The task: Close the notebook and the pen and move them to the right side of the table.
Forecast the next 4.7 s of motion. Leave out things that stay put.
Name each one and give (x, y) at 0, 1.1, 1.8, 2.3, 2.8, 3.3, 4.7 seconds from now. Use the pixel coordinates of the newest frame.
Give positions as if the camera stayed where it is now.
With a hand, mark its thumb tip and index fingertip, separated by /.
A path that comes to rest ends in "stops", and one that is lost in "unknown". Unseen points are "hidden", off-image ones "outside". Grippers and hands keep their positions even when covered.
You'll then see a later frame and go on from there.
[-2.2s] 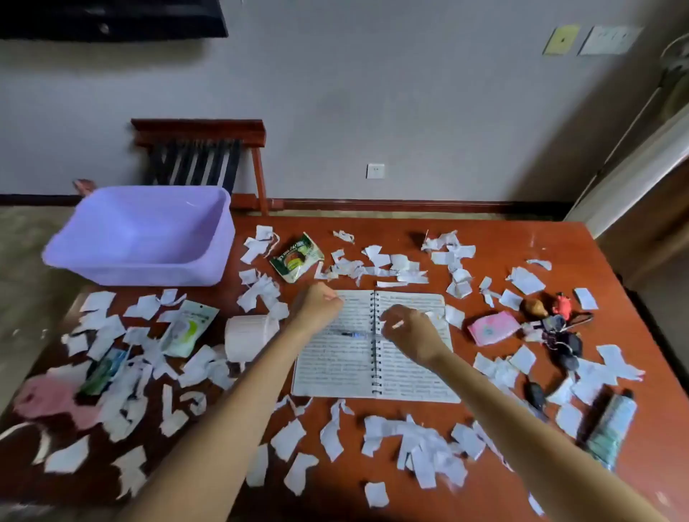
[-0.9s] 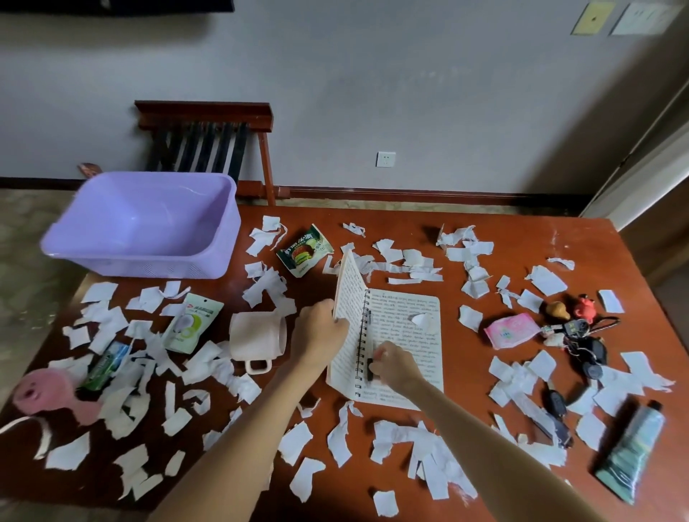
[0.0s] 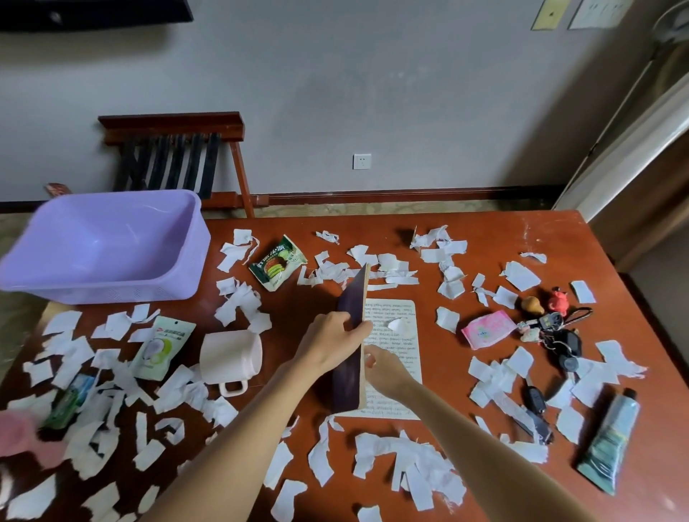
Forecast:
purple spiral notebook: (371, 350) (376, 356) (359, 335) (510, 355) (654, 354) (638, 359) (585, 350)
key bunch with red and brown charms: (553, 324) (553, 324) (553, 324) (553, 324) (553, 324) (553, 323) (537, 314)
left hand: (371, 318)/(357, 338) (361, 345)/(340, 341) (340, 327)/(334, 320) (509, 353)/(497, 336) (631, 356)/(616, 342) (616, 355)/(610, 348) (600, 332)/(594, 333)
right hand: (364, 360)/(354, 354) (409, 355)/(416, 339) (393, 333)/(390, 331) (564, 364)/(564, 353) outside outside (670, 347)/(669, 328)

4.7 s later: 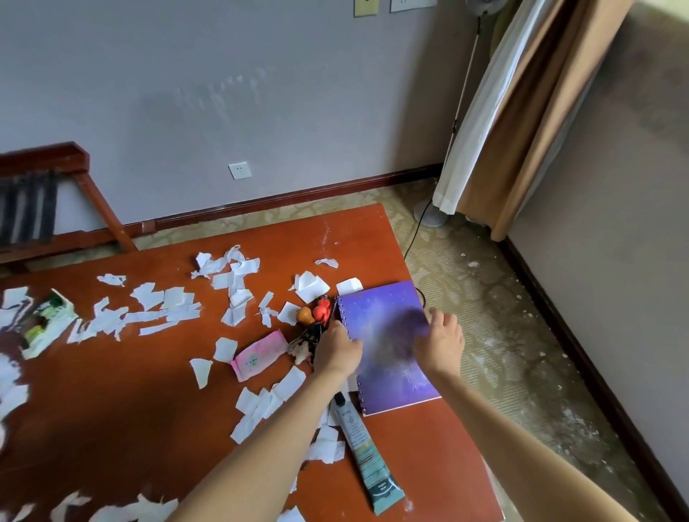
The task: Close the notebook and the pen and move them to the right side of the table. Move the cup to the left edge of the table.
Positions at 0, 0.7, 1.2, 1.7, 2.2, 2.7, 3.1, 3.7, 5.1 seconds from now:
purple spiral notebook: (388, 347) (403, 319) (403, 319) hidden hidden hidden hidden hidden hidden
left hand: (350, 340)/(348, 341) (86, 372)/(101, 368) outside outside outside outside outside outside outside
right hand: (425, 340)/(432, 317) (161, 375)/(159, 355) outside outside outside outside outside outside outside

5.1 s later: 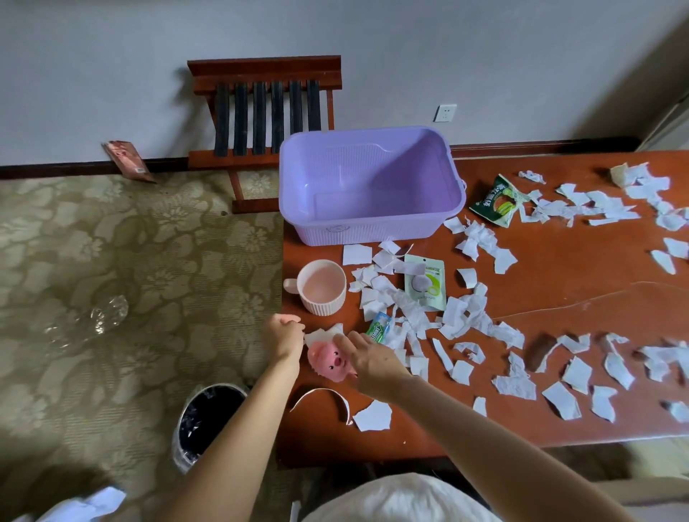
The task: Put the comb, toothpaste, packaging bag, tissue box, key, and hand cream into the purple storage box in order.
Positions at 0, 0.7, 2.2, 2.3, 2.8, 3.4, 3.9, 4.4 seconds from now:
pink cartoon hairbrush: (332, 360) (431, 295) (357, 185) (351, 193) (334, 206) (330, 201) stops
small green and blue toothpaste pack: (378, 328) (382, 321) (319, 205) (317, 214) (312, 230) (312, 222) stops
left hand: (292, 328)/(298, 317) (377, 330)/(373, 318) (326, 194)/(320, 188) (322, 200)/(318, 197) (311, 197)/(310, 199) (310, 164)/(311, 165) (414, 240)/(413, 245) (413, 267)/(408, 257)
right hand: (343, 372)/(330, 331) (437, 312)/(442, 292) (358, 204)/(373, 189) (351, 210)/(366, 197) (338, 222)/(335, 223) (348, 210)/(347, 216) (463, 231)/(458, 225) (459, 276)/(448, 280)

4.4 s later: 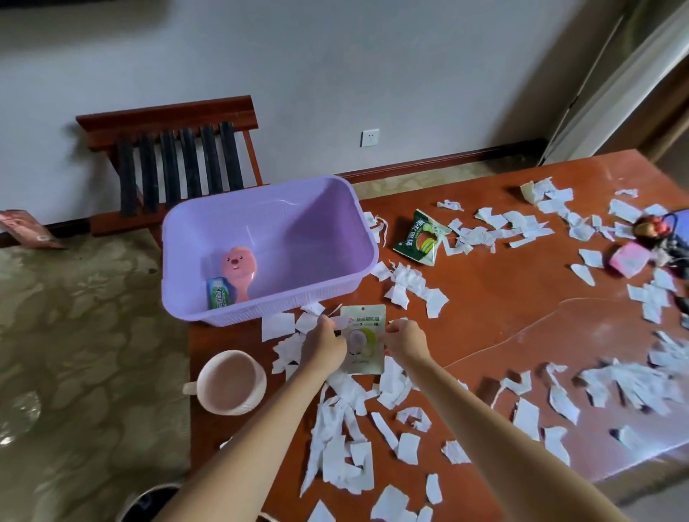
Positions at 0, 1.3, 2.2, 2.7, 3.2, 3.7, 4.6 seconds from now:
light green coconut pouch: (362, 339) (492, 224) (320, 219) (313, 268) (311, 268) hidden hidden
dark green snack bag: (421, 237) (434, 232) (282, 243) (284, 280) (282, 282) (273, 275) (273, 275)
left hand: (338, 334)/(333, 320) (445, 251)/(413, 231) (301, 250)/(280, 260) (287, 275)/(268, 251) (271, 271)/(266, 252) (323, 212)/(333, 222) (626, 280)/(626, 291)
right hand: (389, 334)/(379, 338) (501, 228)/(489, 228) (330, 215)/(329, 225) (333, 254)/(334, 257) (327, 256)/(330, 250) (388, 225)/(375, 214) (671, 273)/(643, 243)

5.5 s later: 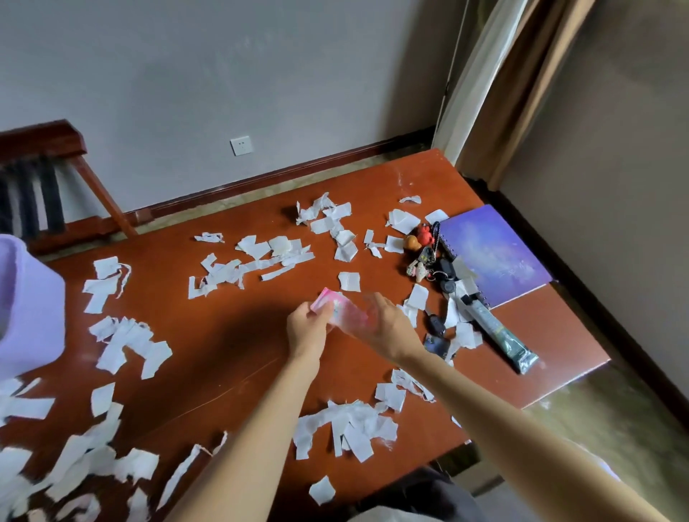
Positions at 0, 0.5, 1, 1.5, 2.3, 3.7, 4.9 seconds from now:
pink tissue pack: (340, 310) (361, 324) (337, 305) (140, 307) outside outside outside
black car key with tag: (435, 332) (431, 323) (403, 285) (218, 252) outside outside outside
left hand: (327, 299)/(325, 303) (351, 304)/(336, 303) (325, 287)/(307, 290) (156, 286)/(140, 288) outside outside outside
right hand: (347, 321)/(361, 299) (435, 330)/(440, 320) (395, 276)/(397, 287) (220, 258)/(219, 239) outside outside outside

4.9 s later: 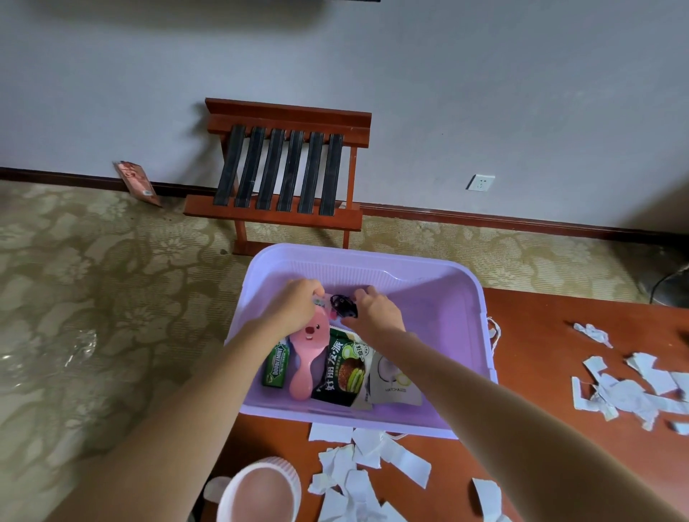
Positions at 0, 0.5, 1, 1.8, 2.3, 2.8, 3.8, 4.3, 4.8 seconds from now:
black car key with tag: (343, 306) (359, 315) (381, 324) stops
key bunch with red and brown charms: outside outside outside outside outside outside outside outside (656, 491)
left hand: (304, 296)/(317, 292) (304, 287)/(314, 276) (403, 321)/(411, 303) outside outside outside outside outside outside
right hand: (345, 316)/(357, 302) (389, 319)/(372, 300) (489, 375)/(465, 343) outside outside outside outside outside outside

